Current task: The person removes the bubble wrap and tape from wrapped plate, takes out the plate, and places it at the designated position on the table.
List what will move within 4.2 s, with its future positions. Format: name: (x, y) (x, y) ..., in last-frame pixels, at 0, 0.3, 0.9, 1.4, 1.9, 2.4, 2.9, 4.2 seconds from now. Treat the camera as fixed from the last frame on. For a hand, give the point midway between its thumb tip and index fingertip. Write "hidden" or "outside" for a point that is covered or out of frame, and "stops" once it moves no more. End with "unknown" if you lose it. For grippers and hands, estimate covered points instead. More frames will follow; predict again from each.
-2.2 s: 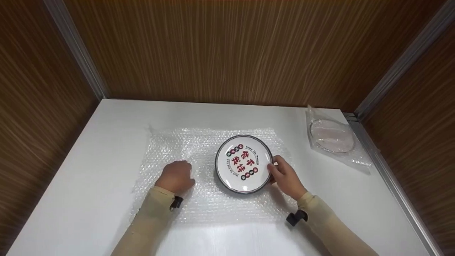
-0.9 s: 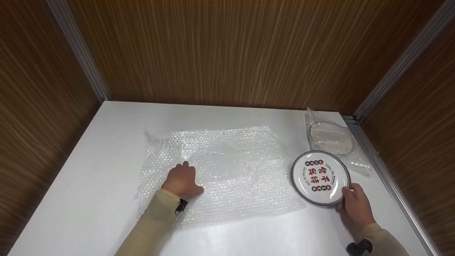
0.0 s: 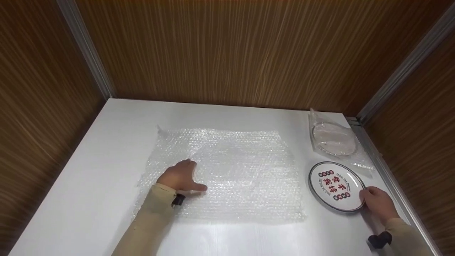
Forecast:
right hand: (366, 189) (365, 196) (368, 192) (310, 157) (273, 152) (275, 153) (271, 156) (276, 158)

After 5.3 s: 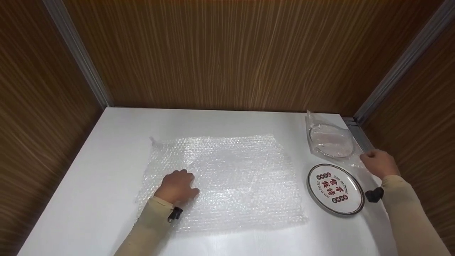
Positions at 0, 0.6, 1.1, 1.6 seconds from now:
left hand: (197, 188) (201, 186) (210, 190) (211, 190)
right hand: (366, 155) (311, 169) (289, 179) (316, 171)

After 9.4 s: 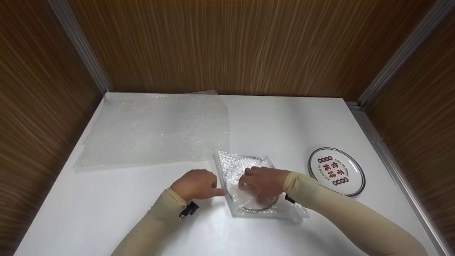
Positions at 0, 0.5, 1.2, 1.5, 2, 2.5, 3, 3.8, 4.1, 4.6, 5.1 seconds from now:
bubble-wrapped plate: (255, 183) (255, 184) (249, 183) (240, 182) (240, 183) (240, 184) (241, 185) (241, 184) (241, 185) (241, 185) (241, 189)
left hand: (222, 191) (229, 188) (223, 176) (211, 175) (221, 171) (250, 167) (256, 169) (257, 170) (259, 170) (257, 171) (261, 178)
right hand: (254, 193) (252, 185) (270, 162) (259, 161) (260, 169) (260, 169) (261, 170) (261, 173) (260, 172) (260, 170) (263, 175)

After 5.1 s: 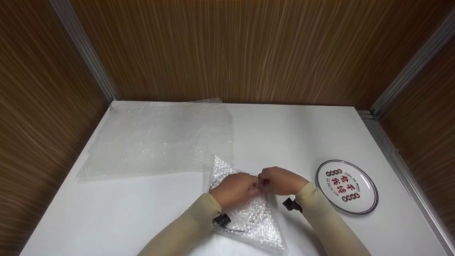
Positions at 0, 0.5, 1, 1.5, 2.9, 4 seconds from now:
right hand: (266, 189) (265, 187) (267, 190) (267, 191) (276, 188) (266, 191)

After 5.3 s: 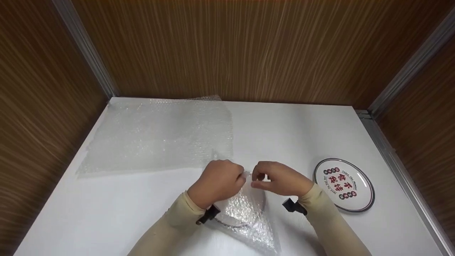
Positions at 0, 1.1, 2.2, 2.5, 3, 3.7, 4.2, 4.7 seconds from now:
left hand: (242, 176) (216, 166) (154, 170) (151, 173) (152, 177) (174, 158) (230, 185) (231, 197)
right hand: (256, 182) (242, 214) (249, 209) (250, 209) (250, 208) (248, 207) (251, 203) (245, 208)

